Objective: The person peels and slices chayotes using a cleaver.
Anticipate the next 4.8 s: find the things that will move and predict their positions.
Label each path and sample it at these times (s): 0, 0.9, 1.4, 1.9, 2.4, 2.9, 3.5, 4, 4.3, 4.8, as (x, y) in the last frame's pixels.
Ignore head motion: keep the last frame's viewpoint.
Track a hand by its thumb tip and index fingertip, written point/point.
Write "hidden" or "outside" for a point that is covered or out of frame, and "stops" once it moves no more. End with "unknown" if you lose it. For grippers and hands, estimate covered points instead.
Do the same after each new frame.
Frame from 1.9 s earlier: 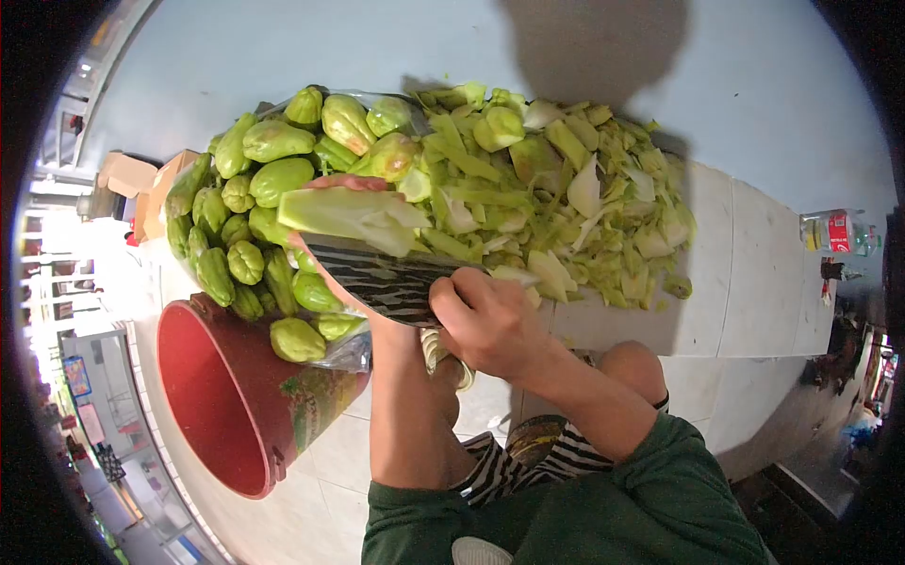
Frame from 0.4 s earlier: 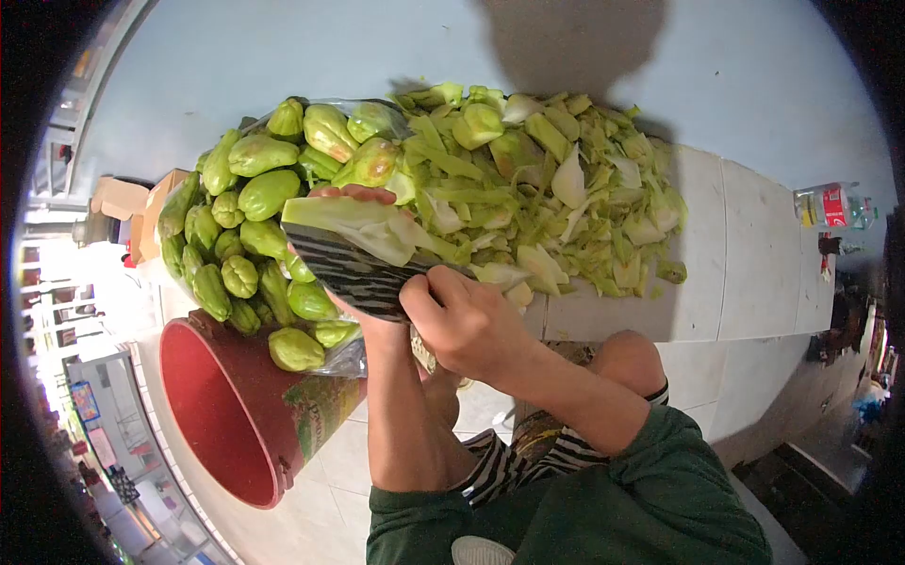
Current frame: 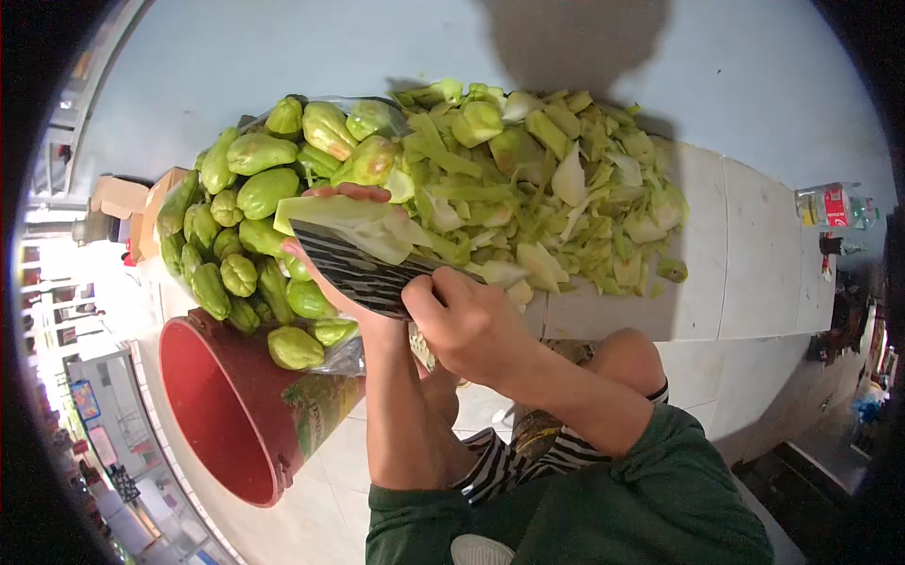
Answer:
cleaver with striped black blade: (362, 271) (384, 233) (440, 233) (436, 240) (436, 216) (435, 210) (554, 158) (482, 243) (374, 270) (366, 275)
peeled pale chayote half: (349, 225) (369, 216) (344, 236) (355, 228) (375, 234) (366, 217) (344, 229) (340, 220) (321, 226) (329, 226)
left hand: (278, 250)/(331, 192) (324, 209)/(340, 171) (279, 219)/(331, 161) (299, 214)/(355, 156) (325, 212)/(373, 163) (356, 194)/(366, 154) (268, 223)/(321, 157) (275, 223)/(308, 169) (269, 246)/(292, 188) (279, 251)/(294, 193)
right hand: (417, 317)/(421, 293) (427, 279)/(436, 265) (469, 239)/(484, 259) (454, 249)/(480, 266) (455, 233)/(476, 259) (456, 226)/(473, 255) (546, 178)/(542, 175) (459, 244)/(474, 234) (427, 308)/(429, 291) (421, 311)/(423, 298)

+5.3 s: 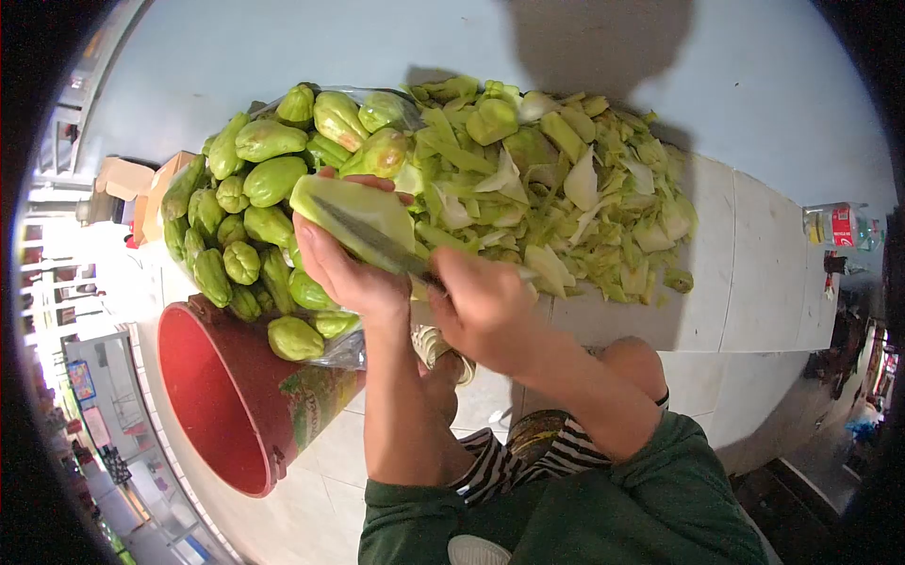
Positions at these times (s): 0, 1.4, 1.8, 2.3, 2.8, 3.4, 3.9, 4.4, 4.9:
cleaver with striped black blade: (375, 240) (527, 133) (545, 132) (558, 136) (442, 231) (474, 171) (525, 166) (452, 200) (479, 242)
peeled pale chayote half: (353, 216) (457, 243) (457, 248) (431, 238) (402, 201) (389, 224) (312, 280) (284, 319) (311, 290)
left hand: (299, 225)/(324, 173) (449, 202)/(471, 196) (442, 200)/(472, 198) (390, 188)/(454, 184) (417, 216)/(402, 174) (421, 219)/(394, 194) (252, 259)/(296, 220) (313, 325)/(246, 272) (411, 305)/(435, 220)
right hand: (434, 289)/(438, 272) (485, 213)/(525, 183) (500, 199)/(533, 166) (514, 192)/(549, 161) (488, 273)/(494, 232) (520, 221)/(527, 192) (537, 193)/(548, 180) (511, 235)/(516, 218) (519, 260)/(496, 234)

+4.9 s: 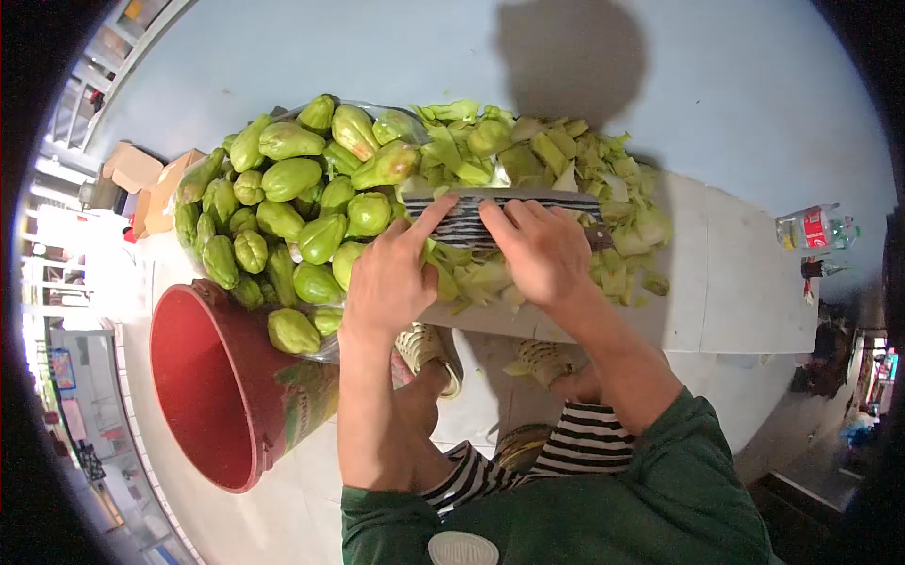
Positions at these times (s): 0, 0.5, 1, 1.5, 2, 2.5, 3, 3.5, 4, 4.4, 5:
cleaver with striped black blade: (481, 219) (519, 182) (598, 128) (615, 144) (612, 139) (450, 169) (410, 302) (463, 175) (465, 179) (414, 263) (433, 231)
peeled pale chayote half: (332, 255) (349, 245) hidden hidden hidden hidden hidden hidden hidden hidden hidden
whole green chayote: (322, 237) (322, 237) (322, 237) (322, 237) (327, 230) (345, 210) (425, 210) (419, 209) (377, 199) (421, 191) (410, 187)
left hand: (420, 271)/(447, 197) (343, 224)/(342, 202) (224, 377)/(230, 367) (223, 299)/(208, 291) (339, 241)/(310, 213) (351, 210)/(340, 196) (445, 227)/(414, 189) (450, 227)/(424, 196) (392, 209)/(384, 169) (448, 202)/(401, 159) (443, 218)/(399, 166)
right hand: (513, 236)/(495, 212) (558, 224)/(561, 201) (592, 169)/(607, 158) (587, 163)/(612, 138) (593, 171)/(618, 127) (501, 230)/(507, 188) (483, 299)/(496, 276) (509, 226)/(524, 214) (516, 223)/(528, 211) (478, 273)/(496, 252) (482, 232)/(509, 221)

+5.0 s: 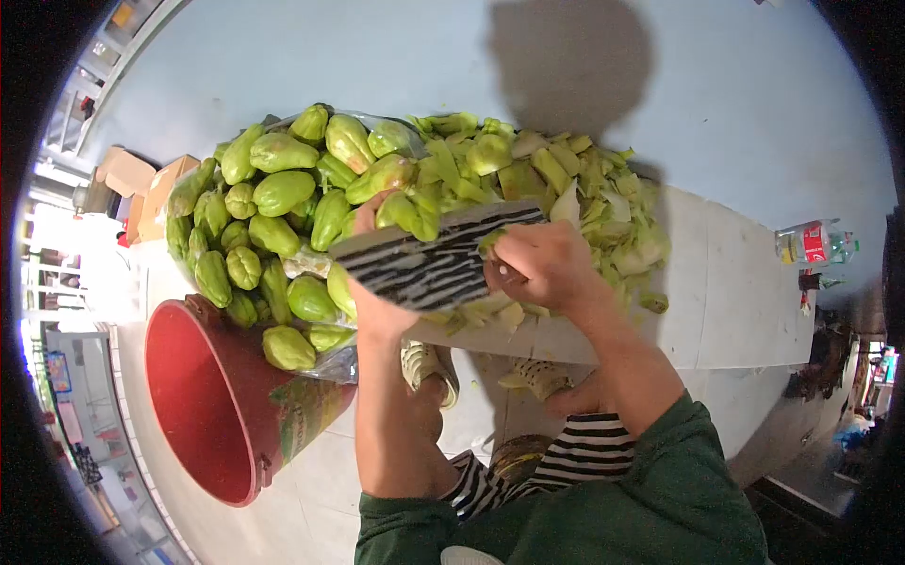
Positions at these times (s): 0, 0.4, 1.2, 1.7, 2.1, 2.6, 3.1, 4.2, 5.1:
cleaver with striped black blade: (431, 261) (485, 171) (408, 327) (468, 214) (452, 213) (402, 295) (412, 280) (499, 162) (413, 280)
whole green chayote: (407, 218) (381, 227) (391, 242) (379, 247) (379, 229) (388, 227) (394, 224) (380, 226) (361, 230)
left hand: (442, 251)/(395, 195) (406, 257)/(395, 189) (413, 260)/(378, 214) (419, 277)/(386, 215) (425, 253)/(377, 200) (406, 237)/(364, 201) (412, 232)/(374, 199) (426, 234)/(357, 180) (323, 224)/(390, 205)
right hand: (482, 264)/(511, 251) (519, 224)/(533, 219) (478, 294)/(501, 297) (500, 263)/(514, 244) (492, 256)/(510, 254) (463, 308)/(484, 289) (462, 296)/(490, 278) (522, 220)/(535, 224) (472, 291)/(484, 282)

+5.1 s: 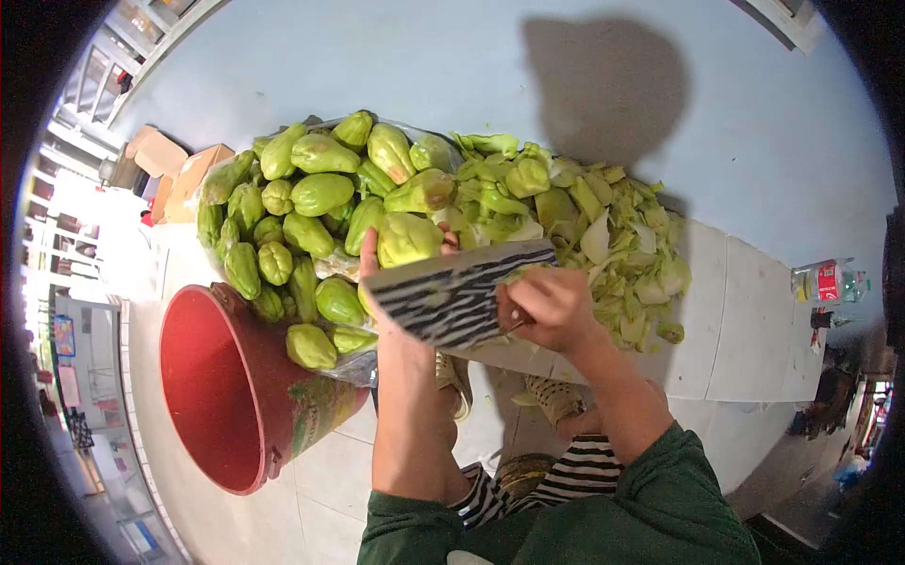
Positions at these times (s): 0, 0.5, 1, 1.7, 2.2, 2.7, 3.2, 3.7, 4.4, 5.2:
cleaver with striped black blade: (452, 294) (433, 312) (447, 293) (446, 294) (456, 301) (454, 289) (442, 315) (474, 253) (509, 228) (462, 283)
whole green chayote: (409, 242) (429, 247) (420, 244) (416, 246) (429, 245) (433, 238) (438, 248) (434, 279) (421, 246) (421, 236)
left hand: (370, 231)/(438, 221) (384, 230)/(450, 229) (381, 239)/(427, 221) (377, 237)/(421, 222) (392, 220)/(442, 209) (392, 229)/(435, 219) (395, 230)/(445, 221) (406, 239)/(447, 227) (385, 223)/(431, 201) (381, 228)/(430, 209)
right hand: (508, 309)/(520, 302) (498, 315)/(503, 311) (507, 304)/(516, 292) (515, 302)/(523, 301) (518, 305)/(535, 299) (522, 291)/(531, 294) (504, 326)/(530, 313) (525, 280)/(535, 277) (538, 282)/(550, 267) (516, 298)/(533, 294)

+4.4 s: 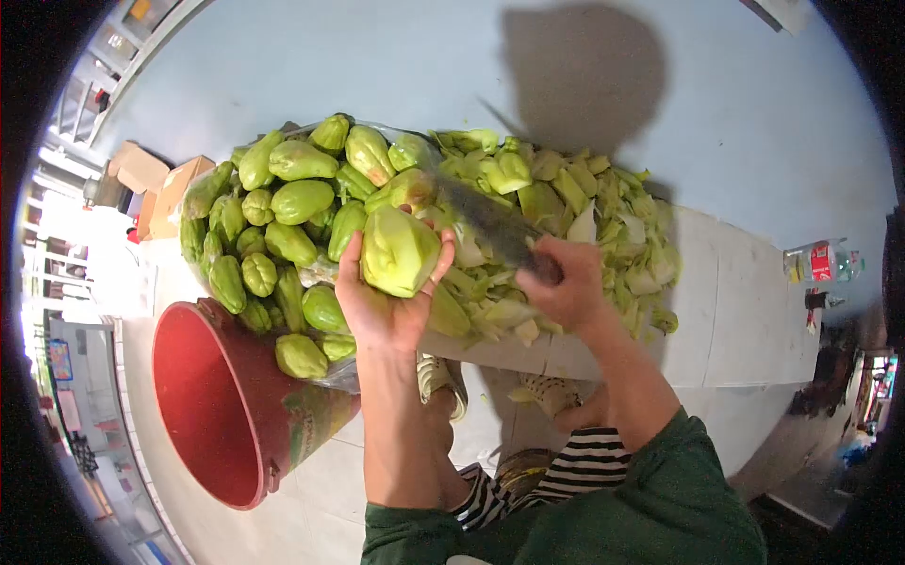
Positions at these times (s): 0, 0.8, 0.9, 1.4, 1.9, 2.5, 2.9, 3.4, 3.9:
cleaver with striped black blade: (491, 226) (446, 286) (439, 289) (435, 307) (454, 278) (443, 294) stops
whole green chayote: (400, 251) (400, 241) (393, 242) (400, 251) (396, 270) (401, 246) (403, 246) (395, 244) (412, 243)
left hand: (362, 230)/(408, 204) (358, 235)/(408, 212) (352, 237)/(401, 212) (362, 241)/(409, 217) (363, 246)/(404, 220) (362, 239)/(410, 215) (353, 244)/(405, 224) (352, 234)/(400, 208) (369, 236)/(422, 216)
right hand: (524, 280)/(536, 264) (503, 298)/(520, 293) (502, 300)/(519, 295) (506, 303)/(514, 304) (513, 284)/(528, 287) (500, 302)/(519, 296) (510, 295)/(527, 295) (499, 302)/(520, 292) (492, 314)/(514, 302)

